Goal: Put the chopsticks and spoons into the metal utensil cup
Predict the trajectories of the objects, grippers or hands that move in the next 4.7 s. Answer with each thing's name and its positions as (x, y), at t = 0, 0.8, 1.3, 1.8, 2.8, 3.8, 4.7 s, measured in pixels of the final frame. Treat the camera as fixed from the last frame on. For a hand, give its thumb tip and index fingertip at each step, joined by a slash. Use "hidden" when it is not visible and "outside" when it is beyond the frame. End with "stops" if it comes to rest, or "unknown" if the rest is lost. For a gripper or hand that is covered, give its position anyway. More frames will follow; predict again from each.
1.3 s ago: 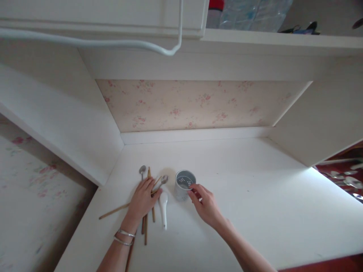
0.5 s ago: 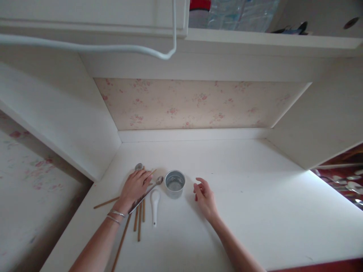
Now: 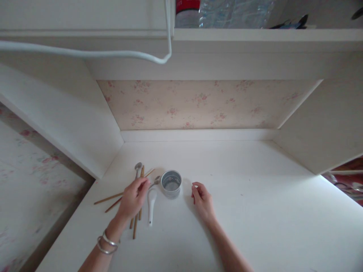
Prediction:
metal utensil cup: (171, 184) (171, 184) (171, 184) (171, 184) (192, 182) (181, 185) (180, 187)
dark wooden chopstick: (128, 193) (128, 193) (128, 193) (128, 193) (133, 185) (148, 146) (181, 167)
left hand: (149, 182)/(150, 183) (196, 216)/(184, 223) (197, 216)/(185, 224) (186, 212)/(178, 224) (135, 189)/(134, 187) (152, 159)/(153, 154) (182, 187)/(178, 172)
right hand: (194, 186)/(191, 185) (187, 189)/(187, 199) (187, 190)/(186, 198) (188, 189)/(186, 199) (184, 192)/(195, 174) (175, 196)/(184, 176) (174, 199)/(182, 178)

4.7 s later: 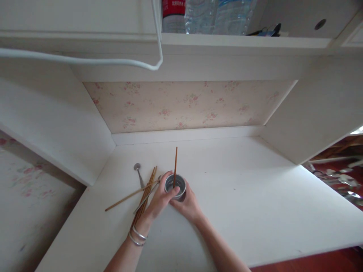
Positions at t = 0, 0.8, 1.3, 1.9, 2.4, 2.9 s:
wooden chopstick: (132, 195) (118, 199) (115, 192) (180, 161) (173, 173) (174, 173)
left hand: (178, 187)/(173, 173) (173, 189)/(173, 194) (174, 188)/(171, 193) (182, 200)/(176, 180) stops
right hand: (171, 200)/(177, 179) (135, 201)/(134, 199) (134, 194)/(132, 193) (183, 162)/(187, 153) (176, 170)/(175, 171) (176, 171)/(175, 172)

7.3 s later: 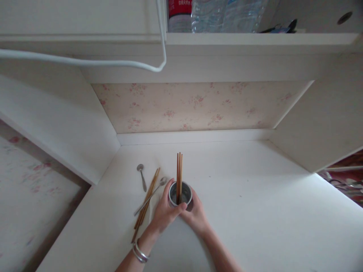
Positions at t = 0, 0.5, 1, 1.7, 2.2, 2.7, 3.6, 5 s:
wooden chopstick: (146, 199) (146, 199) (146, 199) (146, 200) (146, 182) (185, 164) (185, 181) (191, 181)
left hand: (185, 203)/(174, 179) (190, 206)/(182, 186) (190, 211)/(181, 187) (191, 211)/(181, 186) (190, 210)/(185, 193) (189, 213)/(183, 185) (191, 214)/(183, 186) (153, 197)/(150, 204)
right hand: (176, 207)/(182, 186) (195, 207)/(198, 195) (142, 199)/(140, 196) (146, 191)/(146, 188) (144, 180)/(143, 180) (179, 174)/(185, 159) (185, 180)/(183, 177) (180, 212)/(188, 186)

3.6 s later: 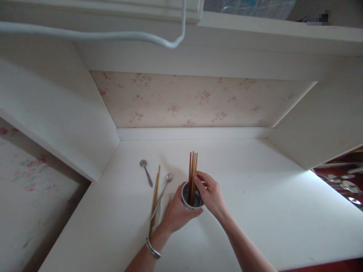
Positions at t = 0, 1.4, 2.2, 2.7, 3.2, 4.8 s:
wooden chopstick: (154, 206) (152, 206) (188, 156) (193, 176) (194, 178) hidden
left hand: (203, 211)/(192, 183) (159, 194)/(156, 201) (190, 154)/(188, 154) (195, 174)/(196, 179) (194, 181)/(193, 174) (199, 207)/(191, 187)
right hand: (196, 177)/(192, 174) (190, 209)/(197, 183) (190, 208)/(196, 183) (191, 208)/(197, 182) (190, 208)/(197, 182) (155, 188)/(153, 184)

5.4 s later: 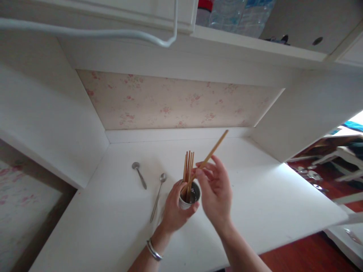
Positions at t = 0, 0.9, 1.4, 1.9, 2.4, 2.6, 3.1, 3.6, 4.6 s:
wooden chopstick: (206, 159) (193, 177) stops
long metal spoon: (158, 196) (158, 196) (158, 196) (158, 196) (158, 195) (157, 194) (179, 174) (183, 180) (182, 181)
left hand: (196, 203)/(187, 181) (196, 203)/(184, 178) (196, 204)/(181, 178) (183, 206)/(176, 183) (161, 189)/(160, 193) (160, 188)/(160, 193) (182, 168)/(178, 163) (187, 176)/(184, 180) (197, 199)/(188, 179)
right hand: (200, 172)/(207, 157) (195, 175)/(190, 176) (196, 206)/(192, 176) (193, 209)/(192, 180) (194, 209)/(192, 181) (195, 209)/(192, 181) (195, 207)/(192, 181) (197, 208)/(192, 180) (195, 209)/(195, 179)

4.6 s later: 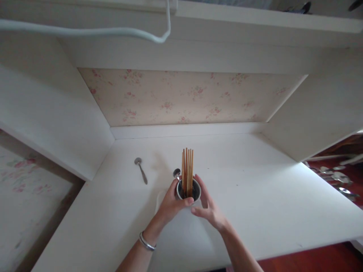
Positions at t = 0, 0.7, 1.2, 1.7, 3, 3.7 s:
short metal spoon: (141, 170) (125, 169) (112, 168) (186, 180) (196, 183) (194, 184)

